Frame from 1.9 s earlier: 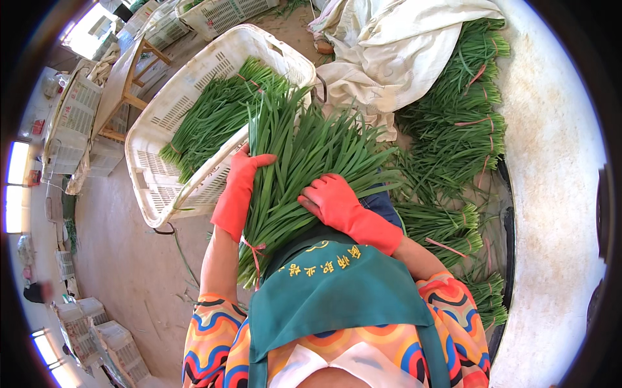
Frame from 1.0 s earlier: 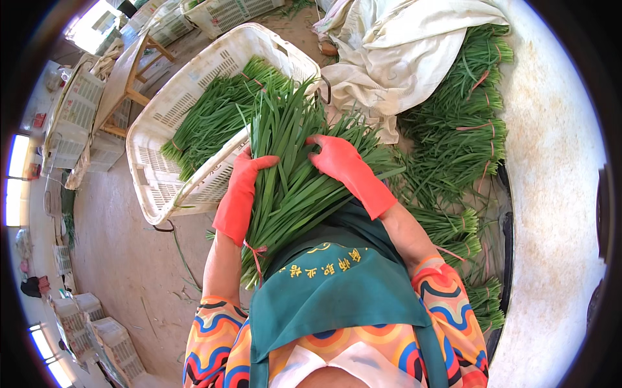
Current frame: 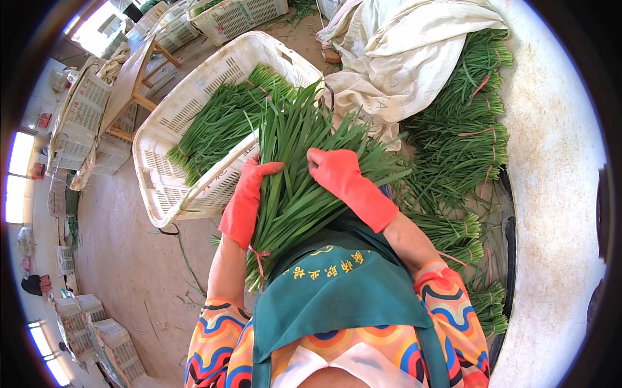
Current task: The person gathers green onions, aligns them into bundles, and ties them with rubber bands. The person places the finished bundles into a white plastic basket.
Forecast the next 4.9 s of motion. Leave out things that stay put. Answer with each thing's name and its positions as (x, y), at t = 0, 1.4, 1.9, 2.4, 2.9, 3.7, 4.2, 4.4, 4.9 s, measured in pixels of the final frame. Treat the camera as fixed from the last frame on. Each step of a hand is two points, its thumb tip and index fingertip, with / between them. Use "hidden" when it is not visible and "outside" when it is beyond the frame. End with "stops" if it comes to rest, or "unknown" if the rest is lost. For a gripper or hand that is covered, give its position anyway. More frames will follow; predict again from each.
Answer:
green onion bundle with pink tie: (295, 189) (303, 189) (309, 186) (311, 185) (315, 185) (304, 196) (305, 192) (306, 174) (300, 170)
left hand: (282, 166)/(281, 150) (287, 166)/(286, 151) (288, 161)/(287, 154) (290, 157)/(291, 151) (306, 144)/(298, 139) (225, 224)/(224, 208) (217, 216)/(230, 209) (220, 190)/(229, 186) (213, 215)/(221, 203)
right hand: (312, 163)/(315, 161) (326, 168)/(321, 162) (390, 120)/(395, 116) (387, 114)/(388, 115) (343, 130)/(343, 128) (376, 96)/(369, 83) (282, 119)/(274, 125) (351, 67)/(345, 60) (240, 211)/(236, 202)

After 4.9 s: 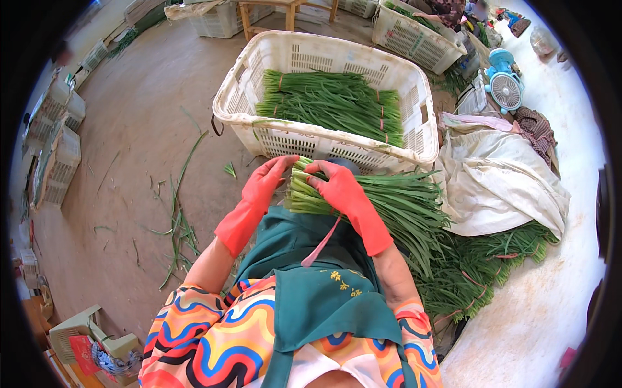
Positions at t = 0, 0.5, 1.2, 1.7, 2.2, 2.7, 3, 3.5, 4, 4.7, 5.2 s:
left hand: (283, 159)/(294, 156) (312, 170)/(305, 163) (300, 174)/(302, 168) (298, 168)/(295, 162) (258, 171)/(263, 168) (295, 157)/(313, 165) (304, 152)/(304, 143) (309, 167)/(306, 164) (306, 159)/(312, 155) (323, 162)/(320, 163) (303, 153)/(305, 152)
right hand: (309, 180)/(310, 170) (307, 176)/(314, 168) (304, 177)/(307, 168) (305, 179)/(307, 166) (362, 223)/(372, 172) (342, 215)/(353, 163) (350, 198)/(365, 146) (352, 174)/(353, 149) (325, 170)/(326, 161) stops

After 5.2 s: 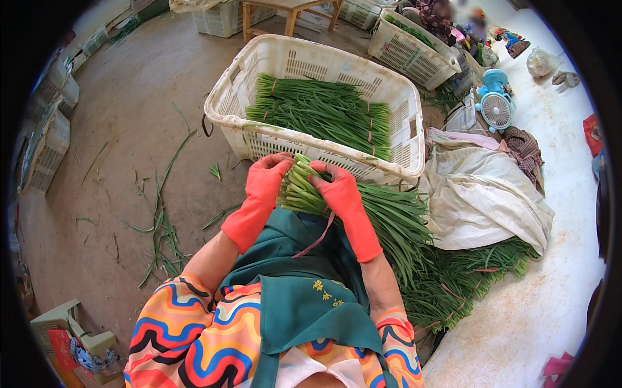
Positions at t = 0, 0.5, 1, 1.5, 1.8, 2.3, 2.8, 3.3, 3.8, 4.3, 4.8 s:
green onion bundle with pink tie: (367, 208) (366, 205) (355, 201) (370, 197) (392, 184) (395, 202) (413, 211) (406, 216) (404, 213) (397, 207) (416, 217)
left hand: (291, 160)/(293, 159) (298, 157)/(298, 155) (278, 153)/(283, 144) (290, 147)/(313, 155) (362, 167)/(361, 106) (392, 184)/(380, 137) (403, 183)/(389, 136) (406, 182)/(391, 141) (401, 168)/(391, 140) (404, 187)/(403, 135) (423, 202)/(432, 154)
right hand: (309, 178)/(312, 166) (308, 167)/(310, 162) (286, 249)/(265, 205) (349, 209)/(375, 161) (374, 184)/(421, 120) (436, 167)/(465, 132) (446, 154)/(448, 143) (454, 139)/(453, 128) (427, 157)/(428, 143) (389, 198)/(401, 167) (382, 191)/(440, 177)

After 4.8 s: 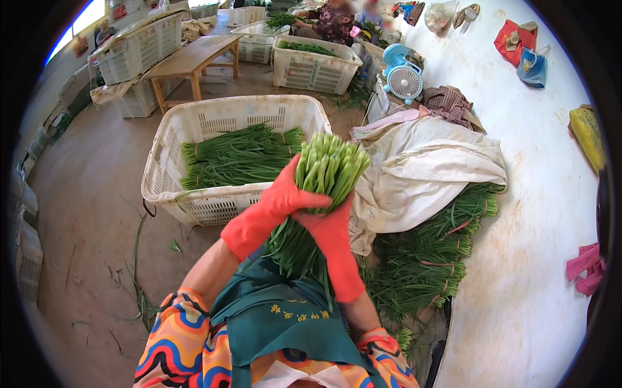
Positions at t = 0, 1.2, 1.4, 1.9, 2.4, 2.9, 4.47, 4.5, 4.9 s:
green onion bundle with pink tie: (311, 218) (330, 240) (326, 237) (318, 210) (324, 213) (329, 215) (316, 251) stops
left hand: (327, 202)/(324, 156) (273, 252)/(294, 199) (276, 253)/(292, 210) (286, 242)/(278, 204) (288, 253)/(280, 214) (286, 253)/(282, 214) (282, 254)/(285, 249) (281, 254)/(282, 249) (275, 253)/(282, 255)
right hand: (291, 209)/(343, 172) (297, 264)/(306, 212) (301, 247)/(307, 205) (299, 243)/(301, 230) (299, 237)/(301, 224) (297, 237)/(294, 236) (285, 251)/(298, 241) (290, 244)/(308, 242) (326, 245)/(337, 193)

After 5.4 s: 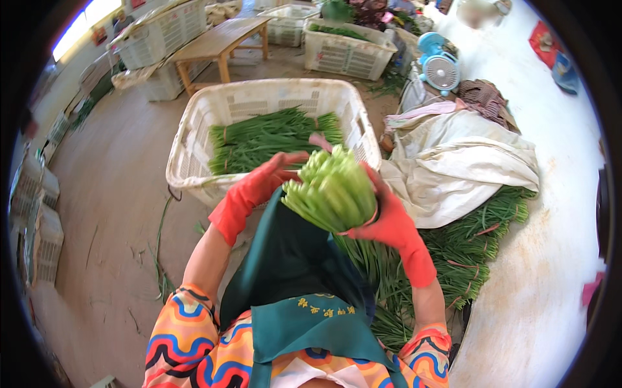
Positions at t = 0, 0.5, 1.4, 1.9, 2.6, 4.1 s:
green onion bundle with pink tie: (352, 218) (356, 201) (350, 214) (360, 203) (313, 119) (257, 139)
left hand: (280, 152)/(308, 157) (371, 179)/(374, 150) (367, 211)/(371, 173) (378, 180)/(373, 151) (215, 159)/(190, 147) (302, 171)/(305, 150)
right hand: (352, 234)/(361, 168) (375, 183)/(386, 142) (357, 233)/(353, 227) (384, 205)/(368, 189) (305, 121)/(310, 95) (458, 309)/(455, 308)

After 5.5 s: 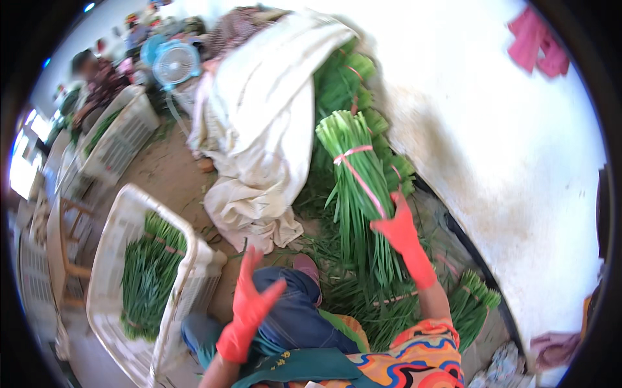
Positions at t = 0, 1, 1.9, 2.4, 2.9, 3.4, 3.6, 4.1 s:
green onion bundle with pink tie: (362, 194) (223, 311) (215, 316) (226, 303) (232, 300) (223, 311) (223, 312) (230, 306)
left hand: (285, 285)/(255, 249) (196, 361)/(174, 336) (179, 359)/(169, 346) (180, 348)/(171, 335) (189, 345)/(176, 331) (189, 349)/(172, 338) (175, 354)/(165, 339) (180, 343)/(179, 330)
right hand: (373, 222)/(389, 196) (235, 319)/(194, 297) (222, 320)/(186, 295) (196, 342)/(176, 343) (202, 346)/(193, 342) (198, 361)/(194, 359) (206, 349)/(204, 347) (200, 350)/(191, 344)

